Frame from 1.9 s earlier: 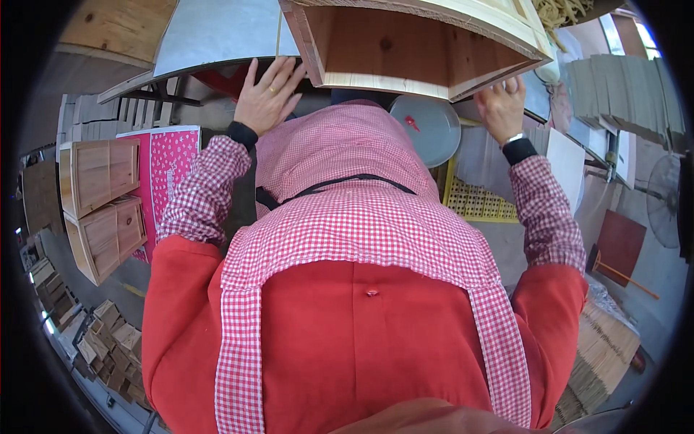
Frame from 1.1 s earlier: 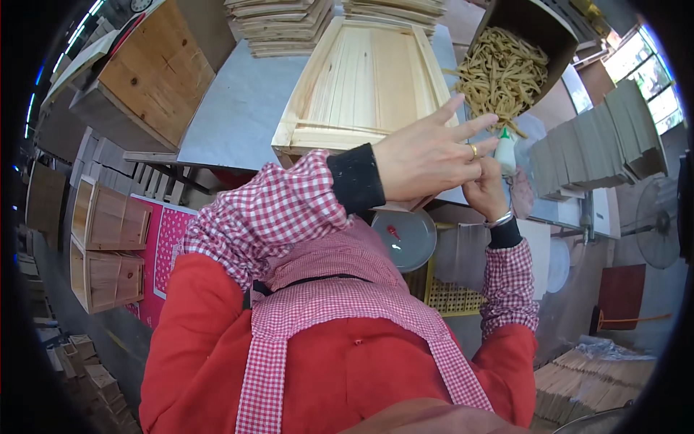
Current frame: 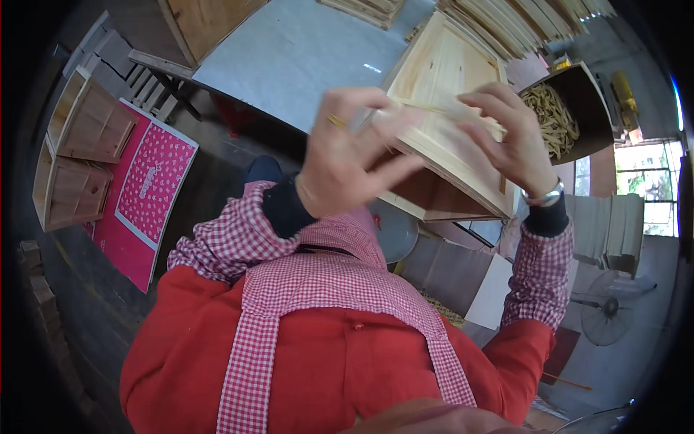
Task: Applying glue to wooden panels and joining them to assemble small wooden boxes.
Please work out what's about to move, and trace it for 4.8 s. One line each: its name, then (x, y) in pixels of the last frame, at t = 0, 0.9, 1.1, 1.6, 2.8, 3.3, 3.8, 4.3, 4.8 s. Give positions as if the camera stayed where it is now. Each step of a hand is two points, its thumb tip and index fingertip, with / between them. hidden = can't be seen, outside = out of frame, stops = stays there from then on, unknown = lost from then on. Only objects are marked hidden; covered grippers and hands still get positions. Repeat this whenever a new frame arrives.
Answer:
tapered wooden box: (450, 125) (442, 114) (444, 118) (454, 119) (450, 108) (457, 112) (448, 121) (439, 143) (439, 143)
wide tan rubber band: (434, 109) (464, 103) (471, 108) (459, 87) (465, 87) (462, 93) stops
wide tan rubber band: hidden hidden hidden hidden hidden hidden (566, 157) (434, 207) (351, 259)
left hand: (404, 147)/(409, 115) (392, 159)/(399, 126) (391, 163)/(400, 130) (365, 143)/(375, 118) (321, 133)/(331, 113) (360, 144)/(371, 122) (382, 130)/(391, 100) (401, 222)/(419, 183) (315, 258)/(317, 244)
right hand: (470, 118)/(469, 102) (448, 19)/(435, 11) (446, 19)/(432, 15) (545, 76)/(542, 73) (473, 119)/(470, 117) (516, 109)/(516, 115) (587, 159)/(584, 158) (475, 216)/(481, 207) (388, 316)/(398, 315)

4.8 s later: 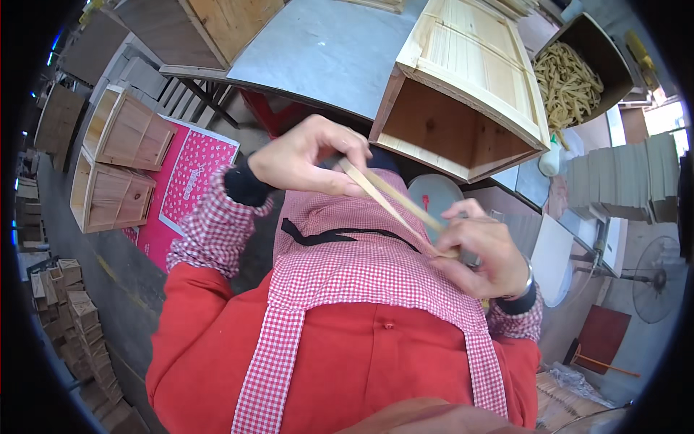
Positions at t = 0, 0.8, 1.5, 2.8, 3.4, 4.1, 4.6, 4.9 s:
tapered wooden box: (461, 87) (461, 87) (461, 87) (487, 34) (470, 21) (458, 33) (514, 41) (464, 27)
wide tan rubber band: (477, 43) (477, 43) (477, 43) (449, 62) (438, 75) (433, 82) (478, 74) (435, 67)
wide tan rubber band: (396, 206) (412, 167) (457, 104) (431, 97) (430, 106) (425, 112) (467, 102) (416, 98)
left hand: (356, 196)/(358, 185) (330, 151)/(353, 138) (352, 39)/(355, 37) outside outside/(373, 7) (546, 27)/(543, 17) (568, 32)/(567, 25) outside
right hand: (438, 261)/(449, 258) (484, 189)/(488, 190) (551, 125)/(548, 117) (507, 53)/(533, 50) (484, 57)/(525, 45) (481, 67)/(471, 75) (527, 93)/(523, 96) (556, 25)/(560, 18)

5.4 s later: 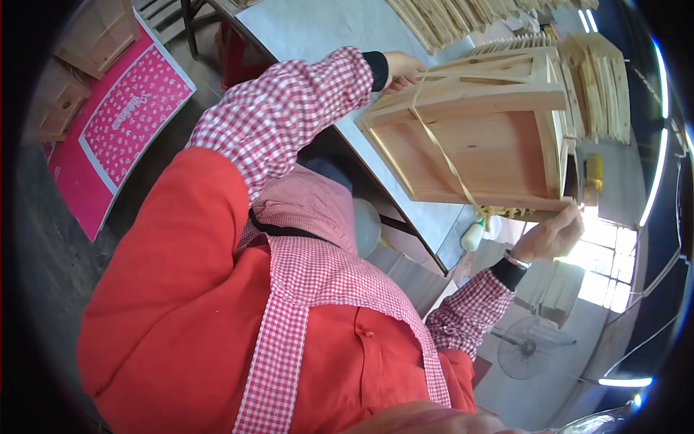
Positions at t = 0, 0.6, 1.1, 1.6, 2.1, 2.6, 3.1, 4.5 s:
tapered wooden box: (477, 136) (484, 137) (532, 130) (519, 125) (517, 122) (513, 122) (506, 105) (502, 113)
wide tan rubber band: (442, 152) (447, 157) (520, 145) hidden hidden hidden hidden hidden
left hand: (425, 72)/(416, 81) (536, 61)/(541, 55) (543, 147)/(552, 111) (541, 33)/(535, 43) (531, 41)/(525, 57) (533, 42)/(521, 60) (512, 9)/(504, 31) (527, 37)/(516, 56)
right hand: (573, 205)/(570, 203) (573, 215)/(568, 211) (569, 225)/(564, 221) (569, 155)/(562, 154) (556, 132)/(548, 144) (558, 133)/(545, 135) (576, 158)/(566, 148) (555, 132)/(545, 136)

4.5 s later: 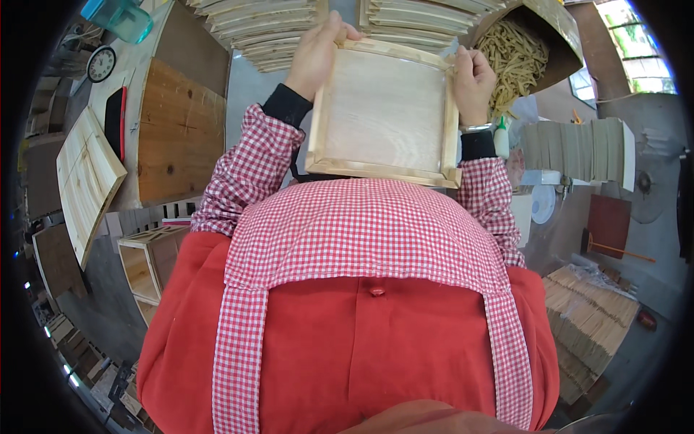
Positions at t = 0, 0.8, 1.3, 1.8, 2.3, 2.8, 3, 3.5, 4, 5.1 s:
tapered wooden box: (386, 112) (368, 97) (287, 107) (401, 90) (387, 100) (408, 96) (408, 97) (392, 97) (396, 105) (381, 113)
wide tan rubber band: hidden hidden hidden (377, 83) (316, 132) (338, 126) (332, 123) hidden hidden hidden
wide tan rubber band: hidden hidden hidden (508, 24) (356, 92) (365, 95) (350, 102) (333, 107) (345, 124) hidden
left hand: (333, 13)/(351, 34) (302, 10)/(319, 31) (184, 88)/(206, 87) (258, 103)/(281, 96) (302, 148)/(317, 148) (346, 126)/(364, 134) (343, 129)/(359, 135) (335, 150)/(342, 151) (334, 11)/(352, 22) (297, 68)/(313, 63)
right hand: (458, 43)/(454, 56) (432, 119)/(428, 119) (395, 113)/(390, 123) (530, 105)/(541, 103) (378, 158)/(386, 113) (366, 163)/(375, 115) (361, 164)/(368, 115) (393, 182)/(380, 127) (465, 137)/(476, 119) (481, 118)/(483, 97)

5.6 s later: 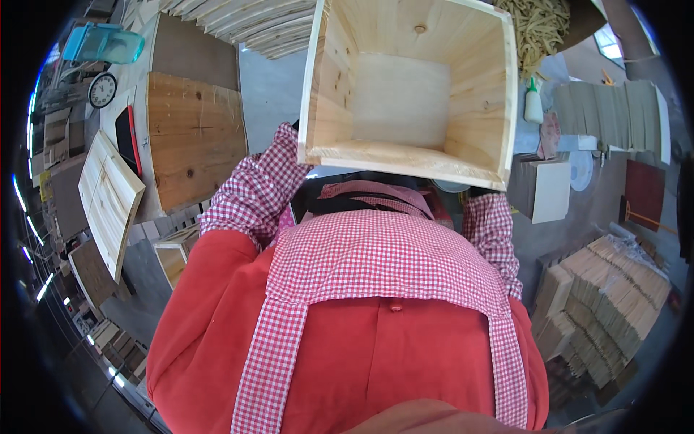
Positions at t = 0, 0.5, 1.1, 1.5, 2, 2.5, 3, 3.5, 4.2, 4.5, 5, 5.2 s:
tapered wooden box: (407, 92) (468, 102) (436, 72) (427, 62) (416, 60) (420, 60) (433, 35) stops
wide tan rubber band: hidden (423, 205) (414, 167) (408, 143) hidden hidden hidden hidden hidden hidden hidden hidden
wide tan rubber band: hidden hidden hidden hidden hidden hidden (546, 41) (438, 72) (418, 47) (429, 97) (430, 118) (430, 111)
left hand: (335, 53)/(377, 54) outside/(489, 34) (356, 76)/(377, 60) (355, 103)/(360, 68) (342, 109)/(352, 74) (257, 132)/(279, 118) (240, 82)/(248, 67) (428, 74)/(430, 33) (333, 63)/(317, 58) (349, 125)/(330, 107) (353, 119)/(350, 89) (344, 83)/(340, 45)
right hand: (485, 108)/(475, 97) (577, 194)/(561, 145) (521, 134)/(491, 107) (513, 125)/(495, 106) (504, 115)/(494, 102) (500, 74)/(502, 75) (546, 28)/(549, 34) (465, 65)/(480, 60) (520, 80)/(539, 86) (506, 137)/(533, 134) (506, 128)/(508, 123) (505, 143)/(510, 137)

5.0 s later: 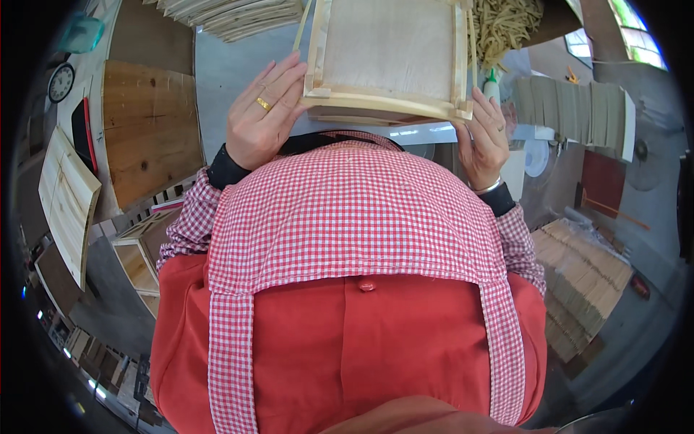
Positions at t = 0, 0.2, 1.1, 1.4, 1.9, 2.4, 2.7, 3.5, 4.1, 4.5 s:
tapered wooden box: (390, 54) (390, 54) (381, 65) (373, 57) (373, 63) (366, 75) (360, 74) (367, 59) (378, 65) (392, 68)
wide tan rubber band: (385, 105) (386, 98) (372, 133) (365, 124) (364, 129) (356, 135) (352, 138) (364, 123) (354, 106) (389, 134)
left hand: (307, 106)/(305, 76) (299, 70)/(298, 31) (320, 54)/(323, 32) (311, 47)/(318, 29) (368, 12)/outside outside outside outside (260, 58)/(286, 57) outside
right hand: (461, 116)/(464, 112) (460, 130)/(465, 125) (453, 67)/(457, 44) (443, 61)/(449, 36) (456, 10)/(449, 11) outside/(445, 13) (449, 3)/(444, 21) (455, 2)/(448, 12) (476, 27)/(469, 28) (471, 16)/(469, 24)

